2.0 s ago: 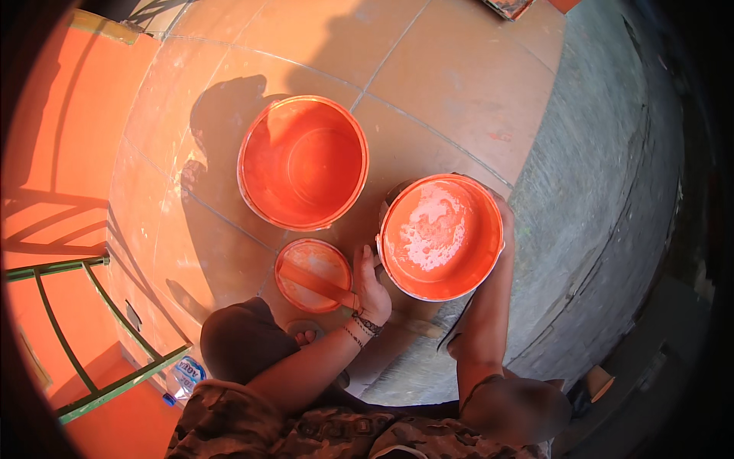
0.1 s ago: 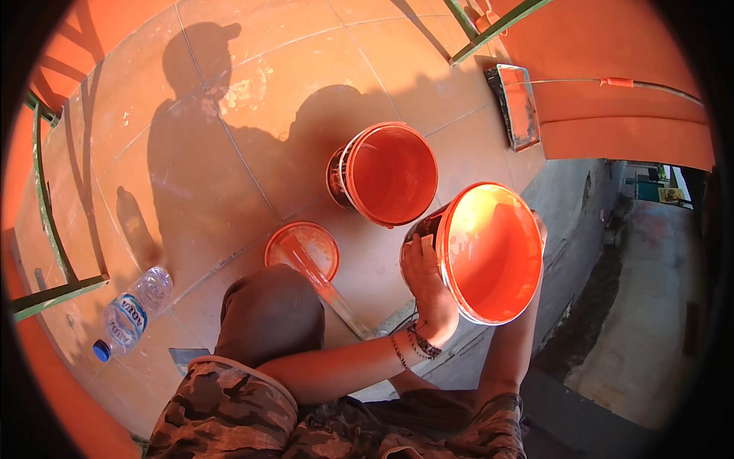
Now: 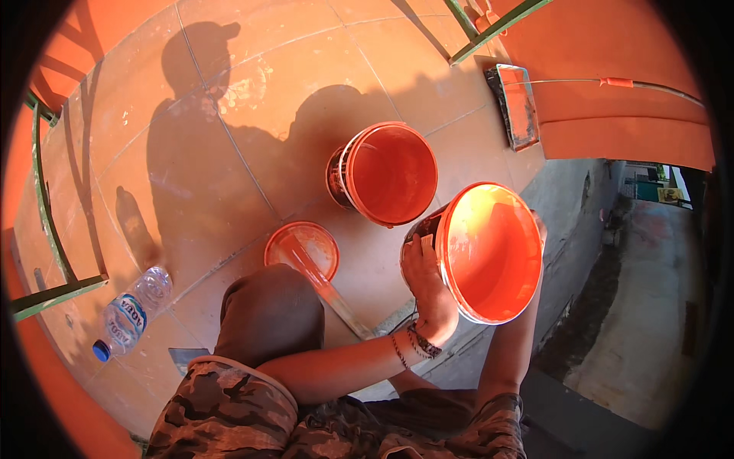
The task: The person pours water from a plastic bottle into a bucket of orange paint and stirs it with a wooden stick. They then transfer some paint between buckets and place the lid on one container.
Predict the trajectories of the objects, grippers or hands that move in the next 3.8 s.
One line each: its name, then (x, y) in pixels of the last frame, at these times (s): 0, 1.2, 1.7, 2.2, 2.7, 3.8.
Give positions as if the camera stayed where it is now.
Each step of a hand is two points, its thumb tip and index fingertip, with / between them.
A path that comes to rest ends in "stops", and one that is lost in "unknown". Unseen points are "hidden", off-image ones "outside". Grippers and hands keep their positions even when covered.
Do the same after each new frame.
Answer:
black bucket of orange paint: (482, 252) (484, 241) (485, 236) (485, 236) (486, 237) (493, 236)
left hand: (445, 254)/(432, 228) (446, 241)/(436, 224) (441, 235)/(437, 219) (448, 238)/(434, 218) (434, 241)/(434, 227) (451, 243)/(439, 225)
right hand: (518, 212)/(508, 219) (522, 208)/(521, 218) (518, 203)/(514, 207) (520, 203)/(517, 208) (524, 203)/(522, 211) (528, 200)/(526, 208)

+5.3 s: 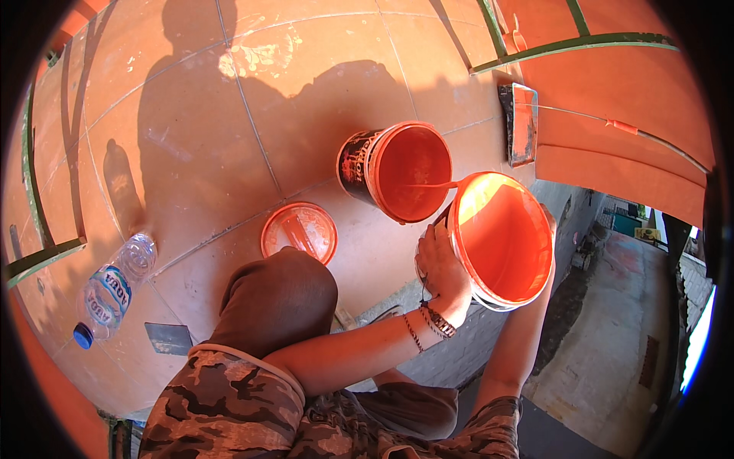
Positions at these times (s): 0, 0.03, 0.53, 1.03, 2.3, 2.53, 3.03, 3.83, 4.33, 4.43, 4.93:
black bucket of orange paint: (495, 241) (495, 241) (497, 239) (497, 239) (499, 246) (497, 243) (486, 247) (465, 251) (448, 253) (443, 255) (433, 257)
left hand: (456, 241)/(445, 224) (456, 241)/(444, 224) (457, 240)/(446, 221) (457, 238)/(447, 218) (464, 245)/(449, 222) (463, 242)/(448, 218) (450, 241)/(443, 222) (426, 234)/(432, 228) (398, 231)/(413, 231) (397, 229)/(412, 230) (392, 227)/(408, 232)
right hand: (530, 211)/(528, 218) (530, 210)/(528, 217) (532, 208)/(528, 214) (534, 207)/(527, 213) (540, 213)/(530, 216) (540, 211)/(528, 214) (524, 221)/(515, 227) (499, 232)/(491, 236) (481, 241)/(472, 241) (479, 242)/(469, 241) (470, 250)/(460, 249)

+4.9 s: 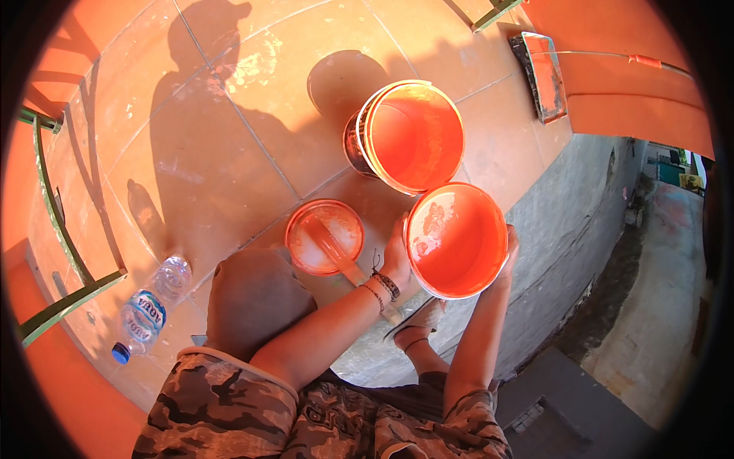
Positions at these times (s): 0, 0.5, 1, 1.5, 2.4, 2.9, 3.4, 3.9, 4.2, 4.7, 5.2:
black bucket of orange paint: (455, 240) (440, 254) (439, 275) (439, 275) (438, 277) (438, 277) (437, 275) (442, 253) (450, 228) stops
black bucket with orange interior and white handle: (407, 135) (407, 135) (407, 135) (407, 135) (407, 135) (407, 135) (407, 135) (407, 135) (407, 135) (411, 123) (417, 110)
left hand: (404, 214)/(425, 215) (395, 224)/(409, 220) (413, 262)/(417, 239) (412, 264)/(415, 241) (407, 229)/(405, 222) (403, 224)/(404, 221) (405, 249)/(408, 258) (403, 235)/(411, 229) (401, 216)/(402, 206) (367, 134)/(370, 136) (295, 148)/(275, 163)
right hand: (498, 226)/(488, 225) (483, 245)/(471, 238) (479, 270)/(466, 263) (476, 227)/(453, 235) (450, 330)/(457, 297) (465, 333)/(464, 305) (486, 276)/(459, 270) (491, 256)/(463, 245) (500, 236)/(474, 222) (400, 296)/(399, 282) (358, 292)/(373, 262)

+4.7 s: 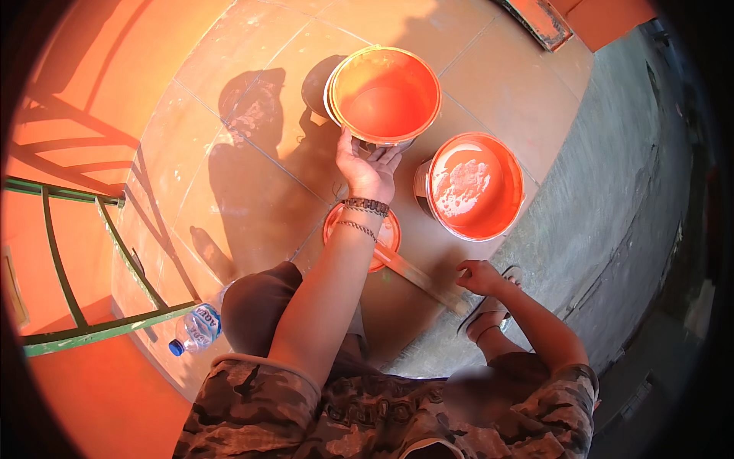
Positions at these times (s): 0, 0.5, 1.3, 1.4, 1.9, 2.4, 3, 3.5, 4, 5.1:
black bucket with orange interior and white handle: (383, 99) (383, 86) stops
round white lid stained orange: (362, 235) (362, 235) (364, 234) (365, 235) (364, 239) (414, 203) (475, 182) stops
paint-coated wooden stirring stick: (400, 265) (398, 263) (383, 229) (383, 228) (363, 228) (583, 183) (594, 192) (575, 173) (568, 144) (492, 186)
left hand: (340, 124)/(362, 127) (308, 162)/(301, 181) (329, 223)/(327, 219) (329, 223)/(331, 221) (335, 224)/(340, 231) (386, 241)/(387, 231) (460, 237)/(461, 231) (493, 215)/(497, 196) (517, 223)/(524, 168) (333, 89)/(347, 97)
right hand: (457, 280)/(456, 266) (416, 285)/(422, 251) (401, 253)/(420, 219) (396, 249)/(417, 215) (401, 263)/(413, 214) (568, 243)/(614, 199) (574, 240)/(617, 201) (562, 226)/(601, 183) (561, 214)/(599, 173) (532, 199)/(541, 186)

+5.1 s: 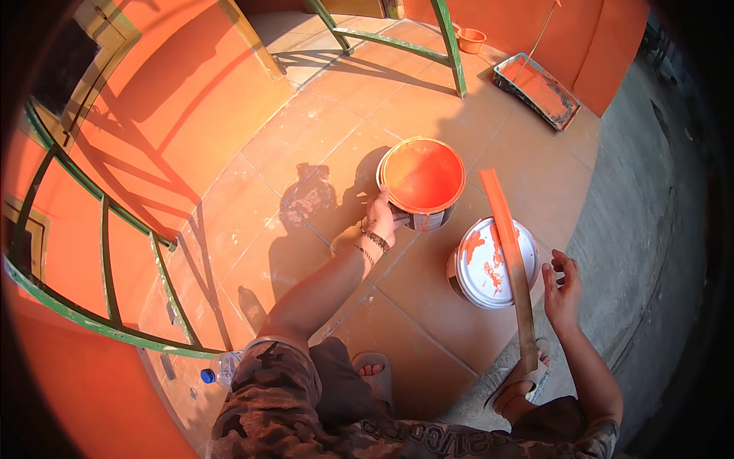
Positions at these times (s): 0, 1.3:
left hand: (385, 185)/(396, 192) (392, 156)/(392, 168)
right hand: (547, 266)/(555, 254) (556, 228)/(560, 241)

